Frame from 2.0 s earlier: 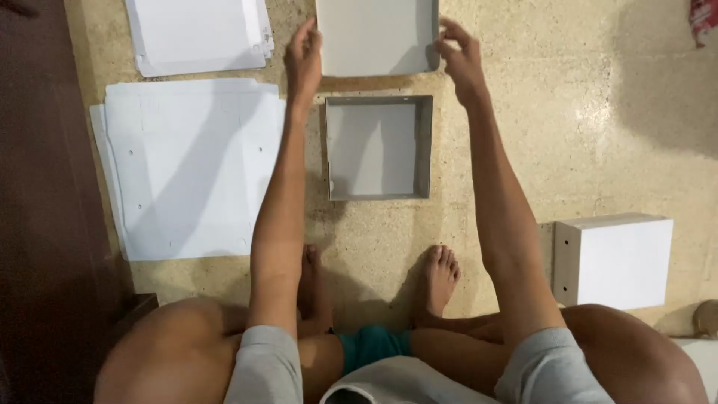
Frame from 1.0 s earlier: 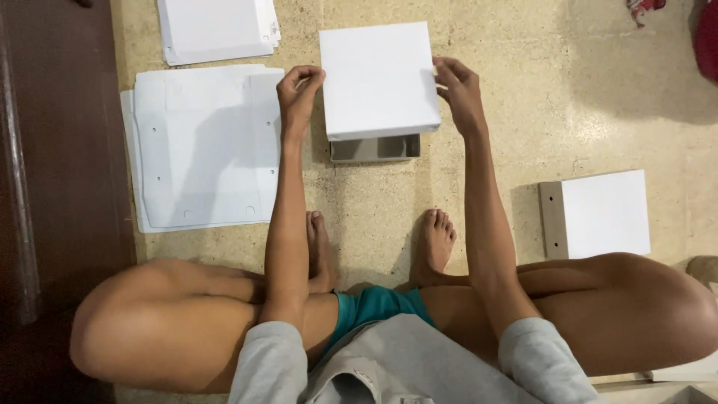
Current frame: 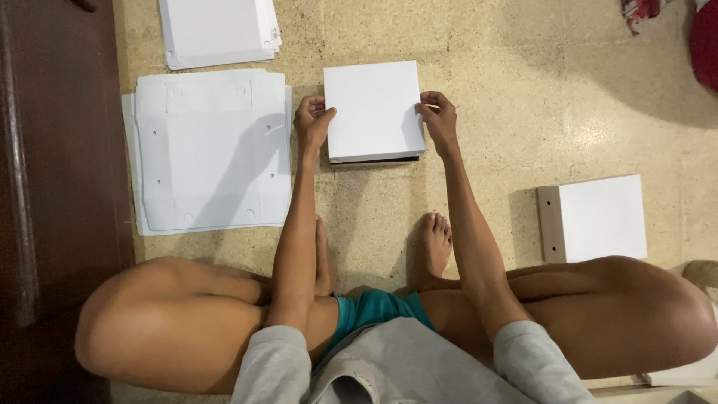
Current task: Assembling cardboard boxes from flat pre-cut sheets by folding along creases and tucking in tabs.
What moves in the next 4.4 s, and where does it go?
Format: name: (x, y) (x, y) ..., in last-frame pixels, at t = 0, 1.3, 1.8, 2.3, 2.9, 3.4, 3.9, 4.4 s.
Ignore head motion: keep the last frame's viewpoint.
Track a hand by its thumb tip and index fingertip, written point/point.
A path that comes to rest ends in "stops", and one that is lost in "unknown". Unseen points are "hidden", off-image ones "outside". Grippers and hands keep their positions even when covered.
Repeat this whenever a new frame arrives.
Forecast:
white cardboard box lid: (374, 110) (374, 112) (377, 104) (376, 98) (373, 95) (386, 103) (377, 115) (375, 112)
left hand: (333, 110)/(323, 100) (342, 148)/(329, 150) (341, 147)/(332, 142) (338, 141)/(335, 138) (339, 140)/(332, 135) (365, 117)/(354, 102) (345, 125)/(320, 94) (361, 87)/(339, 55)
right hand: (416, 105)/(420, 96) (417, 146)/(422, 155) (421, 134)/(424, 145) (421, 132)/(423, 139) (417, 128)/(423, 143) (417, 117)/(435, 96) (404, 127)/(430, 98) (399, 97)/(427, 73)

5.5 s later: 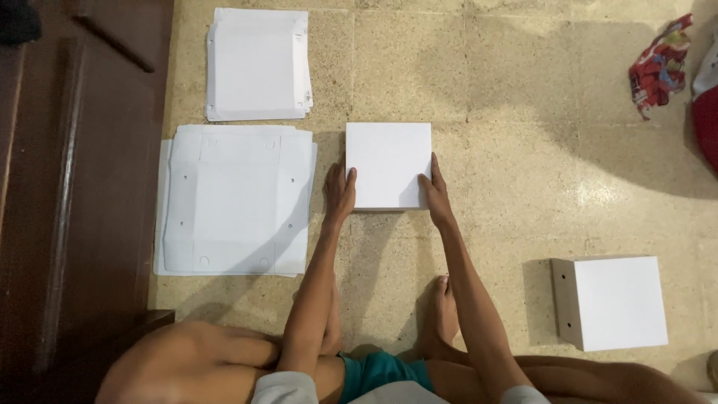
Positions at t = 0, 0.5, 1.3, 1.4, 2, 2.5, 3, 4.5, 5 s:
white cardboard box lid: (388, 165) (389, 169) (395, 173) (392, 178) (386, 189) (385, 188) (385, 191) (387, 177) (387, 177)
cardboard box base with grey interior: (388, 210) (389, 216) (393, 223) (392, 227) (389, 237) (385, 236) (388, 238) (386, 224) (385, 223)
left hand: (353, 167)/(345, 154) (353, 171)/(344, 159) (393, 182)/(397, 177) (363, 165)/(358, 149) (353, 185)/(340, 168) (352, 185)/(341, 166) (355, 187)/(336, 180) (348, 182)/(355, 195) (348, 181)/(352, 196)
right hand: (421, 174)/(434, 155) (421, 177)/(434, 158) (432, 181)/(439, 168) (431, 180)/(436, 169) (428, 185)/(428, 174) (427, 189)/(427, 178) (423, 231)/(428, 246) (427, 188)/(427, 177) (427, 187)/(428, 176)

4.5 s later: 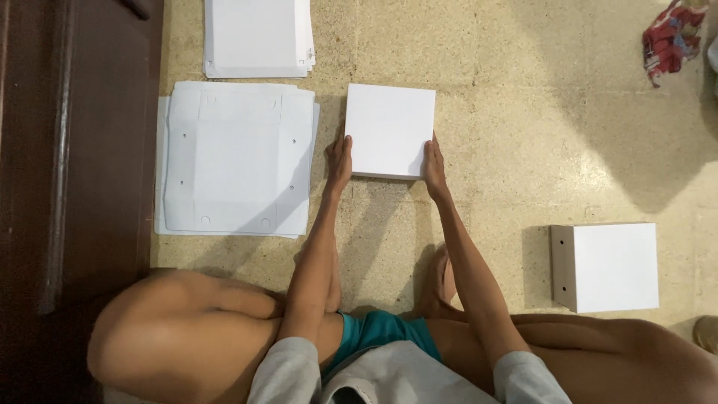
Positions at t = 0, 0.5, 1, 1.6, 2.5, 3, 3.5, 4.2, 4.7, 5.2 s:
white cardboard box lid: (389, 130) (390, 131) (434, 119) (690, 88) (676, 147) (677, 156) (680, 153) (679, 89) stops
cardboard box base with grey interior: (387, 177) (386, 177) (409, 171) (485, 168) (606, 165) (608, 171) (604, 168) (611, 93) stops
left hand: (349, 131)/(356, 146) (349, 132)/(353, 149) (393, 108)/(387, 107) (633, 37)/(620, 52) (660, 110)/(652, 97) (640, 126)/(649, 103) (639, 121)/(650, 103) (540, 17)/outside outside outside
right hand: (430, 141)/(431, 131) (430, 140)/(432, 130) (489, 103)/(492, 106) outside outside/(703, 179) outside outside/(706, 218) outside outside outside

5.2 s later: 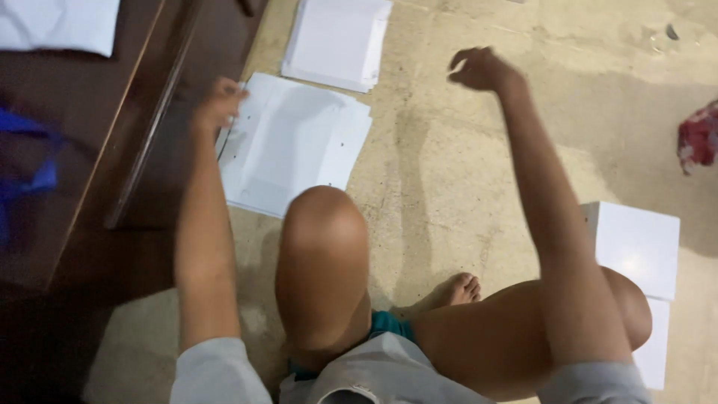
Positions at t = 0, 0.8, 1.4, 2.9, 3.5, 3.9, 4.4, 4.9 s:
pre-cut white and grey cardboard sheet with holes: (294, 146) (275, 143) (285, 169) (564, 126) (471, 196) stops
left hand: (247, 95)/(237, 90) (282, 196)/(258, 213) (272, 222)/(271, 230) (480, 83)/(445, 33) (425, 186)/(406, 162) (414, 192)/(406, 179) (407, 193)/(403, 196) (418, 196)/(404, 200)
right hand: (454, 79)/(457, 72) (349, 128)/(349, 103) (342, 125)/(344, 110) (689, 124)/(704, 125) (527, 223)/(526, 225) (518, 229)/(518, 232) (522, 226)/(519, 228) (512, 227)/(525, 221)

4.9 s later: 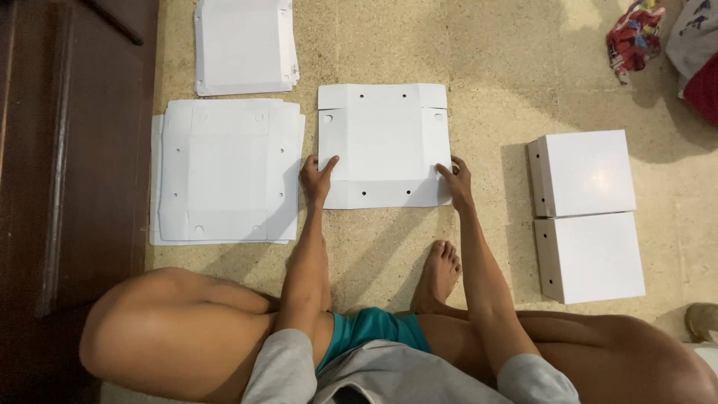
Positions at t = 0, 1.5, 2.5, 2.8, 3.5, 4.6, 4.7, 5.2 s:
pre-cut white and grey cardboard sheet with holes: (384, 146) (382, 146) (403, 81) (391, 137) (390, 158) stops
left hand: (336, 156)/(324, 163) (337, 158)/(319, 152) (311, 105)/(311, 98) (316, 133)/(322, 129) (352, 171)/(336, 146) (386, 186)/(382, 163) (386, 186)/(381, 163) (388, 214)/(387, 182)
right hand: (436, 165)/(449, 157) (440, 161)/(446, 159) (481, 104)/(478, 99) (471, 128)/(464, 115) (435, 173)/(440, 147) (403, 179)/(409, 157) (403, 179)/(410, 157) (387, 196)/(389, 174)

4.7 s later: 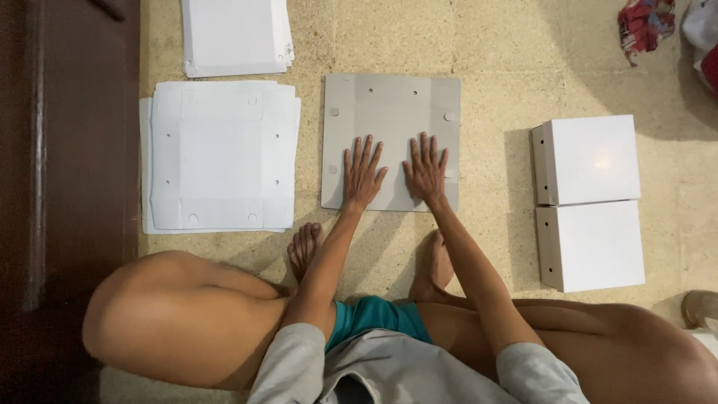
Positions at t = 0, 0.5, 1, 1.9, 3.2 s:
pre-cut white and grey cardboard sheet with holes: (390, 141) (392, 142) (393, 133) (387, 123) (387, 128)
left hand: (386, 168)/(381, 144) (388, 197)/(387, 163) (388, 197)/(370, 181) (342, 165)/(349, 154) (359, 190)/(333, 177)
right hand: (404, 161)/(411, 137) (387, 178)/(389, 154) (390, 186)/(394, 173) (447, 174)/(436, 167) (445, 184)/(432, 150)

